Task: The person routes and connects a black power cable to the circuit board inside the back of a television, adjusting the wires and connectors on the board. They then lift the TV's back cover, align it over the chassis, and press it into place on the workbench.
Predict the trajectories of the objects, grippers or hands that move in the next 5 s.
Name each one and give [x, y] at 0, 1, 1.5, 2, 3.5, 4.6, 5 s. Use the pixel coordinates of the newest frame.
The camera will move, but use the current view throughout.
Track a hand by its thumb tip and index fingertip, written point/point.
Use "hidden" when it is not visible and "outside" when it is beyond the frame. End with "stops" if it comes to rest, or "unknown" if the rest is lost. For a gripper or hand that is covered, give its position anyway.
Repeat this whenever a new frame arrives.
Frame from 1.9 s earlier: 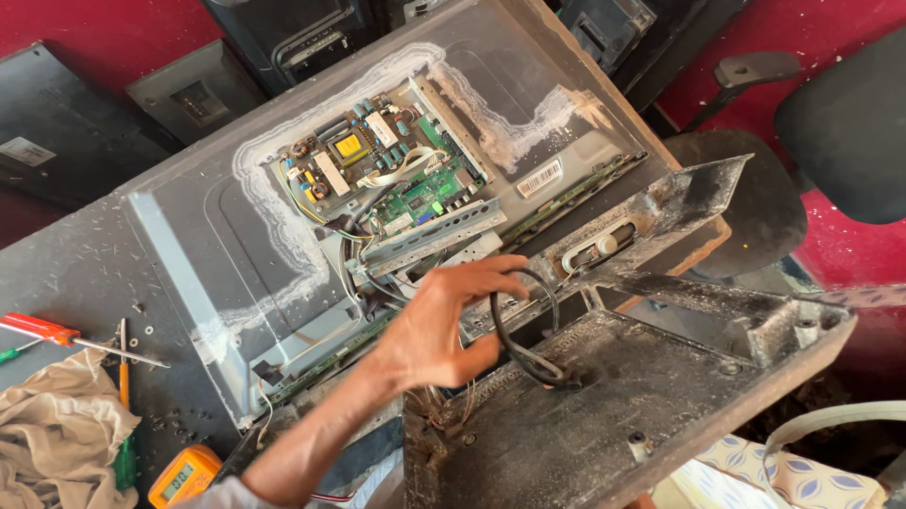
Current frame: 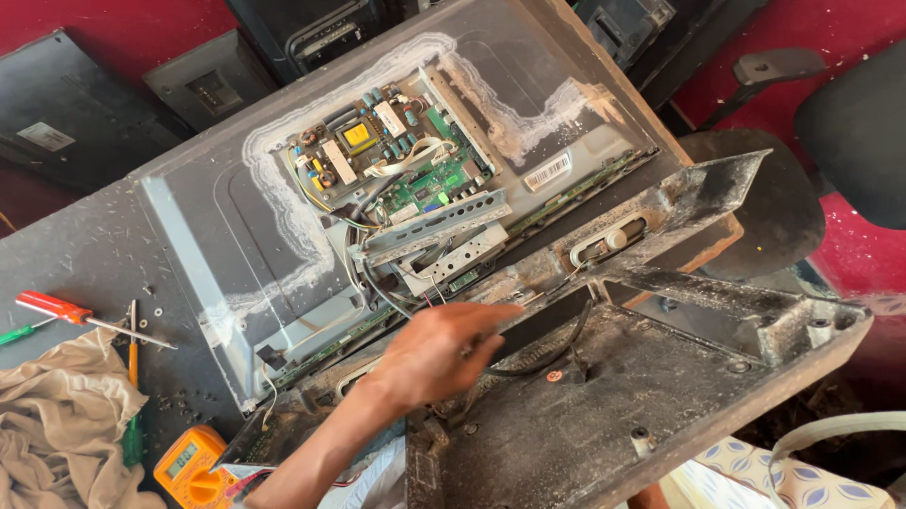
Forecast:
dusty black TV back cover: hidden [632, 347] [612, 321] [605, 295] [544, 320] stops
black power cable: [512, 370] [442, 265] stops
long perforated metal bracket: [437, 226] [437, 226] [437, 226] [437, 226] [453, 183] stops
left hand: [490, 346]/[515, 315] [489, 430]/[491, 383] [503, 397]/[490, 345] [477, 410]/[449, 335] [392, 222]/[383, 214] [372, 230]/[366, 216] [382, 228]/[365, 204]

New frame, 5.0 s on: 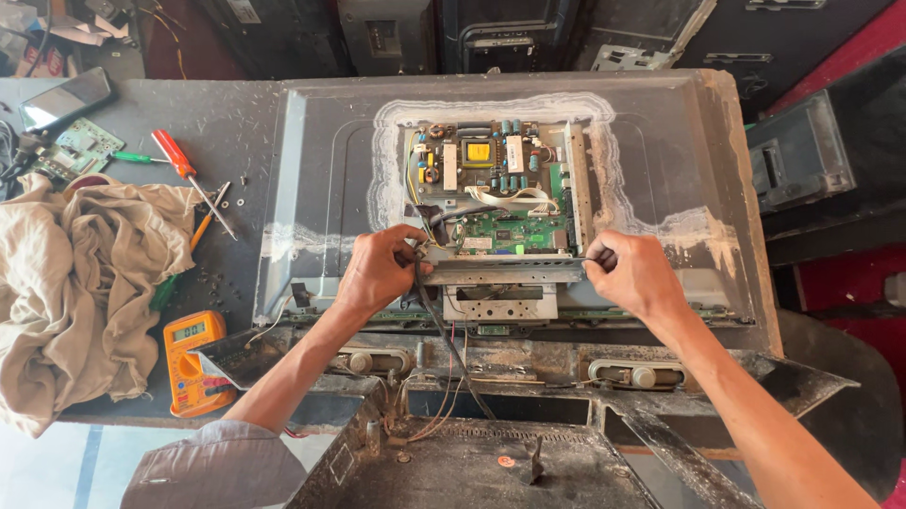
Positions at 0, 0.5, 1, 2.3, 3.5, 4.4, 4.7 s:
long perforated metal bracket: [503, 269] [502, 268] [497, 270] [493, 269] [477, 276] stops
left hand: [428, 265]/[426, 239] [426, 263]/[422, 242] [423, 263]/[415, 256] [440, 293]/[421, 249] [407, 314]/[411, 302] [410, 326]/[416, 316] [422, 320]/[418, 315]
right hand: [588, 265]/[591, 261] [579, 265]/[593, 261] [575, 265]/[589, 262] [573, 265]/[582, 261] [509, 291]/[503, 255] [509, 298]/[505, 263] [511, 296]/[506, 263]

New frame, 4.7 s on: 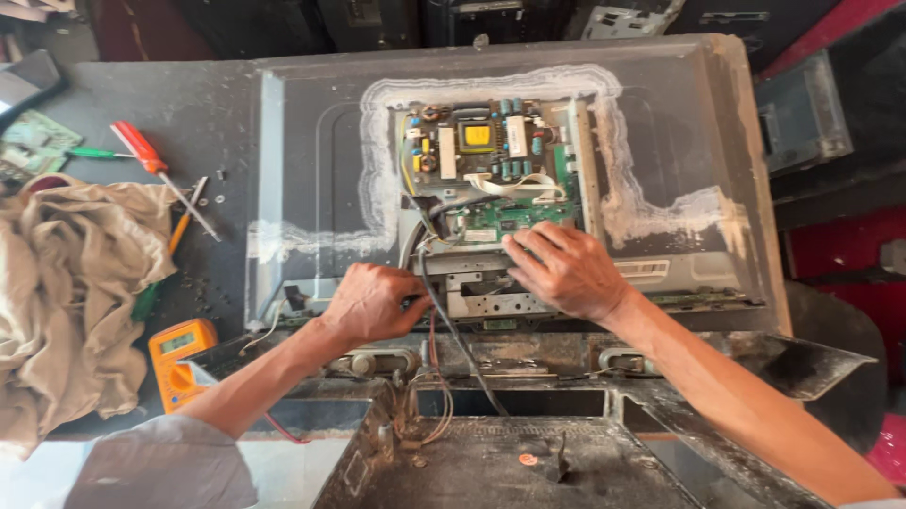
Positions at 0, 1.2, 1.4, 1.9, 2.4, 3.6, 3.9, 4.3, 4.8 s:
long perforated metal bracket: [486, 262] [487, 265] [494, 265] [495, 263] [492, 263] [514, 261] stops
left hand: [428, 303]/[422, 298] [417, 289]/[454, 255] [419, 284]/[461, 257] [413, 286]/[442, 255] [437, 279]/[444, 248] [443, 269]/[439, 258] stops
right hand: [514, 274]/[509, 242] [540, 270]/[515, 245] [544, 277]/[518, 256] [546, 271]/[524, 254] [528, 262]/[511, 243] [597, 257]/[596, 250] [597, 256]/[596, 250] [594, 253]/[597, 250] [588, 254]/[594, 251]

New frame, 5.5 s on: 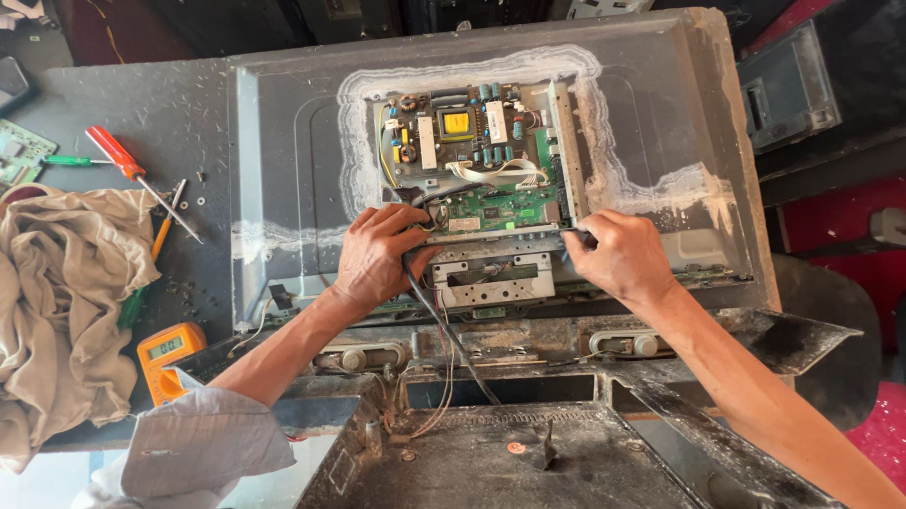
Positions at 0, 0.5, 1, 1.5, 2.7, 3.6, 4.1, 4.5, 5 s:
long perforated metal bracket: [493, 245] [491, 240] [488, 240] [489, 241] [515, 239] [544, 250] [442, 255] [483, 250] [480, 246]
left hand: [434, 254]/[424, 240] [424, 249]/[422, 238] [414, 254]/[416, 214] [399, 247]/[408, 229] [407, 247]/[408, 236] stops
right hand: [568, 235]/[582, 236] [564, 234]/[570, 186] [564, 237]/[564, 190] [566, 236]/[566, 189] [437, 298]/[437, 281] [439, 254]/[449, 238] [444, 258]/[448, 228] [524, 249]/[521, 232] [516, 242]/[507, 227]

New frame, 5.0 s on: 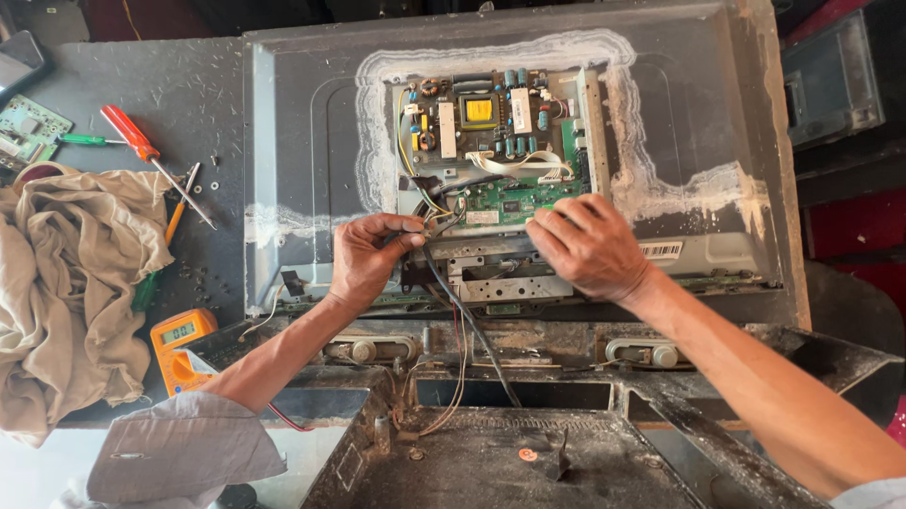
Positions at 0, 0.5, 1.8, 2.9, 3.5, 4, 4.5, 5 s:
black power cable: [471, 320] [474, 320] [471, 307] [464, 306] [462, 304] [465, 295] [476, 292] [475, 291]
long perforated metal bracket: [498, 240] [480, 243] [477, 229] [497, 226] [499, 223] [500, 217] stops
left hand: [420, 239]/[422, 229] [422, 239]/[424, 225] [420, 228]/[422, 216] [424, 230]/[415, 217] [437, 230]/[425, 193] [446, 225]/[436, 182] [446, 222]/[443, 180] [448, 222]/[448, 184]
right hand: [536, 238]/[527, 221] [516, 244]/[501, 221] [495, 236]/[494, 207] [566, 227]/[545, 205] [567, 220]/[545, 198] [569, 220]/[549, 191] stops

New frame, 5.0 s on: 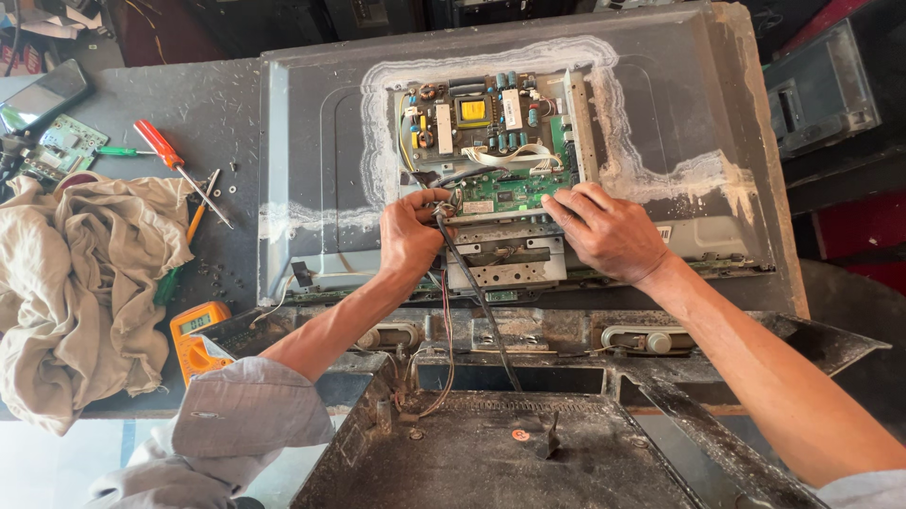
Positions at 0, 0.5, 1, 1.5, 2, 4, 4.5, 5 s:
dusty black TV back cover: [510, 413] [510, 413] [510, 413] [510, 413] [510, 413] [517, 407] [513, 406] [517, 386]
left hand: [453, 233]/[452, 198] [450, 234]/[444, 196] [440, 229]/[435, 179] [416, 229]/[425, 209] [414, 236]/[417, 221] [185, 350]/[199, 304] [185, 347]/[230, 306] [183, 321]/[239, 301]
right hand: [567, 226]/[546, 201] [578, 219]/[570, 186] [578, 212]/[572, 177] [579, 214]/[576, 181] [578, 216]/[575, 186] [861, 348]/[840, 312] [837, 311]/[818, 296] outside/[828, 270]

